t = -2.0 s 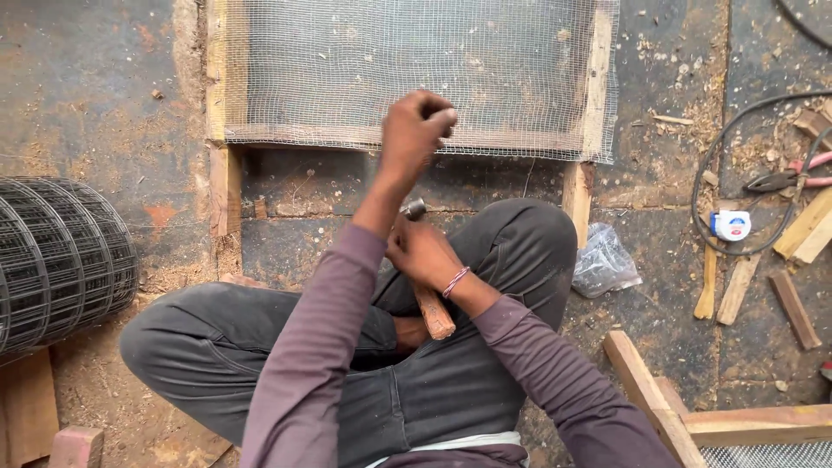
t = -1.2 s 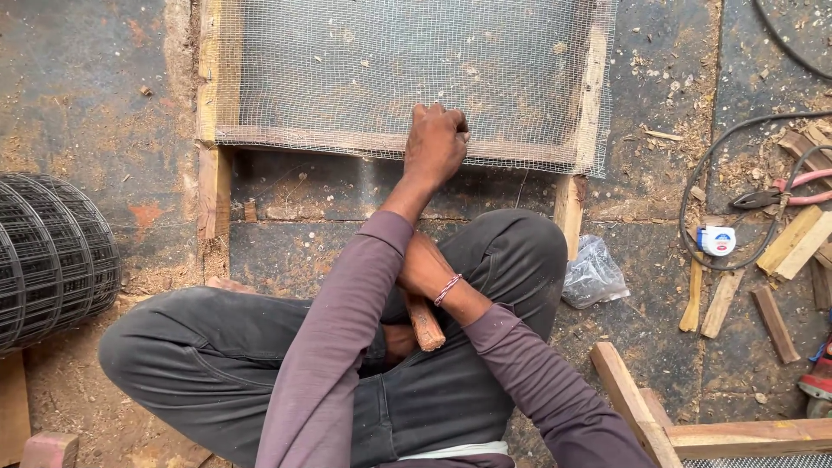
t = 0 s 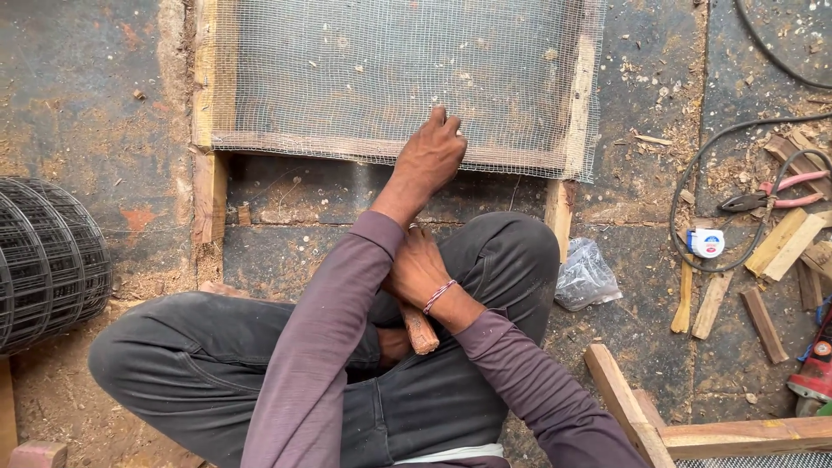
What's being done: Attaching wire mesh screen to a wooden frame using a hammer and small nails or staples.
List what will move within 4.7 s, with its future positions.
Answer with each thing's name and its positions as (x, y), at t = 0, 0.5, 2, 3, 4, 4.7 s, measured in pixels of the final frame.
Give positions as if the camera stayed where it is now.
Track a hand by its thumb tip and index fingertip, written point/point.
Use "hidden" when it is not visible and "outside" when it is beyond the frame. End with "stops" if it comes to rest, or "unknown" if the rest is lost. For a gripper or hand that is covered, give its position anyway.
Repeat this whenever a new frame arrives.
hammer with wooden handle: (407, 290) (407, 290) (411, 290) (498, 320) (571, 210) (545, 211)
left hand: (450, 143)/(445, 150) (451, 148)/(460, 137) (466, 147)/(459, 143) (455, 142)/(464, 138) stops
right hand: (377, 266)/(385, 246) (381, 268)/(389, 250) (388, 274)/(396, 268) (468, 317)/(463, 274) (590, 182)/(588, 138) (551, 188)/(567, 151)

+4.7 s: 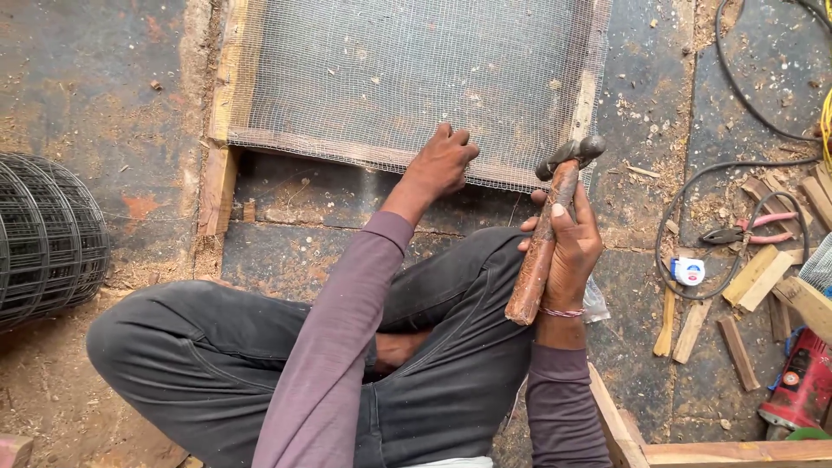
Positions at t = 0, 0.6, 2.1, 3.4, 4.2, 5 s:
hammer with wooden handle: (549, 227) (542, 230) (495, 210) (489, 207) (530, 171) (536, 166)
left hand: (455, 160)/(470, 155) (479, 162)/(469, 154) (472, 169)/(467, 159) (459, 170)/(454, 155) (463, 170)/(458, 154) (451, 168)/(454, 143)
right hand: (558, 206)/(571, 174) (551, 206)/(563, 175) (485, 213)/(513, 160) (485, 197)/(504, 172) (510, 187)/(535, 115) (517, 160)/(532, 114)

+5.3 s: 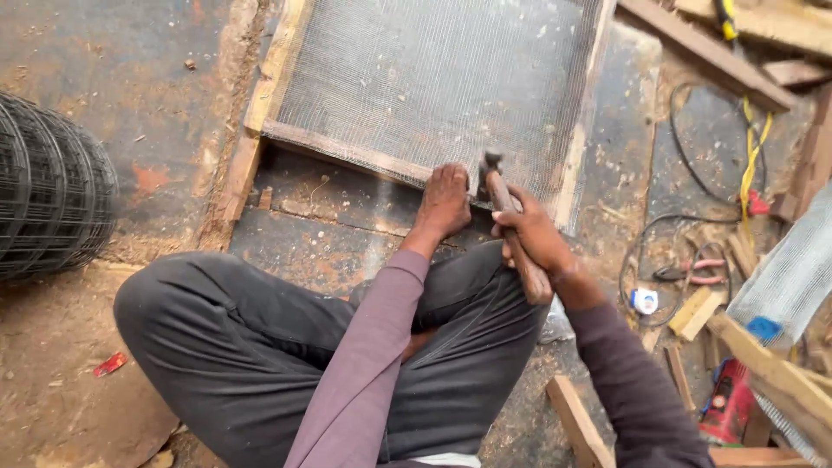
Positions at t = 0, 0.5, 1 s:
right hand: (504, 215)/(513, 182) (499, 217)/(509, 183) (493, 228)/(502, 191)

